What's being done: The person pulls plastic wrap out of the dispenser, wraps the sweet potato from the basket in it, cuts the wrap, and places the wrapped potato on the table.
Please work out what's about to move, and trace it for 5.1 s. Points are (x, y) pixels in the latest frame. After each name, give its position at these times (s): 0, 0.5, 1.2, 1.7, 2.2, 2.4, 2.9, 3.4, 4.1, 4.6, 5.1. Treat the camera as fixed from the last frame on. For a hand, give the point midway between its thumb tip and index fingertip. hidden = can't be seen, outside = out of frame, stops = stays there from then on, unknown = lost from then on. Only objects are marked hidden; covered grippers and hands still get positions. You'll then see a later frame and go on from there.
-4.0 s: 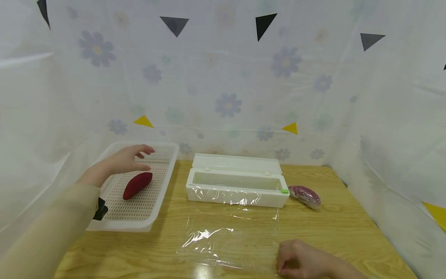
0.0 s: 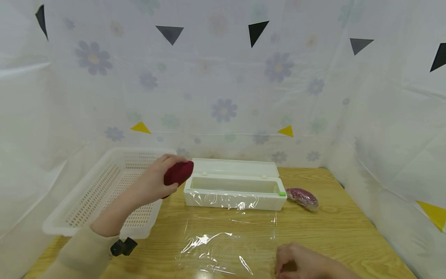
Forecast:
dark red sweet potato: (177, 174) (200, 187) (227, 211) (231, 228) (231, 235) stops
clear plastic wrap sheet: (229, 236) (229, 236) (230, 238) (231, 243) (232, 248) (232, 247) (232, 247) (231, 239) (230, 239) (231, 235) (232, 226)
left hand: (184, 173) (206, 189) (232, 214) (239, 232) (238, 238) (238, 236) (234, 235) (212, 238) (186, 268) (186, 258) (189, 235)
right hand: (280, 275) (280, 276) (281, 276) (280, 276) (280, 276) (281, 277) (281, 276) (281, 276) (282, 277) (283, 272) (284, 249)

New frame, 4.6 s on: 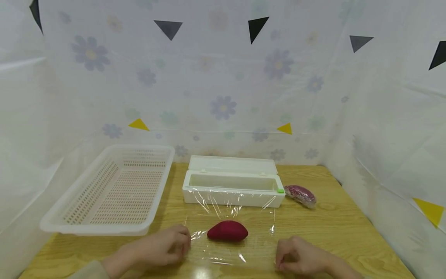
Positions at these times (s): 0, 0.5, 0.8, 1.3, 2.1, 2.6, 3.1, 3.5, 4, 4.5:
clear plastic wrap sheet: (230, 232) (231, 224) (232, 221) (232, 222) (232, 222) (232, 222) (231, 221) stops
left hand: (185, 255) (188, 233) (191, 223) (192, 214) (191, 221) (191, 221) (191, 221) (190, 220) (195, 209) (226, 228)
right hand: (281, 268) (282, 246) (281, 233) (278, 224) (278, 217) (282, 213) (259, 220) (236, 232) (237, 230) (237, 228)

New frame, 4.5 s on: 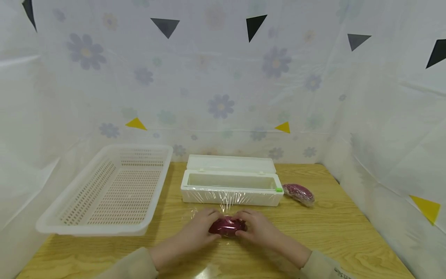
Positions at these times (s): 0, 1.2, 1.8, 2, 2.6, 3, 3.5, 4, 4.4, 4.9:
dark red sweet potato: (226, 226) (228, 217) (228, 209) (228, 208) stops
clear plastic wrap sheet: (227, 219) (229, 213) (228, 207) (229, 205) (229, 203) stops
left hand: (225, 227) (226, 218) (225, 210) (226, 208) (225, 206) stops
right hand: (236, 227) (235, 218) (237, 209) (238, 208) (238, 204) (240, 205) (259, 198) (273, 187) (273, 182) (272, 182)

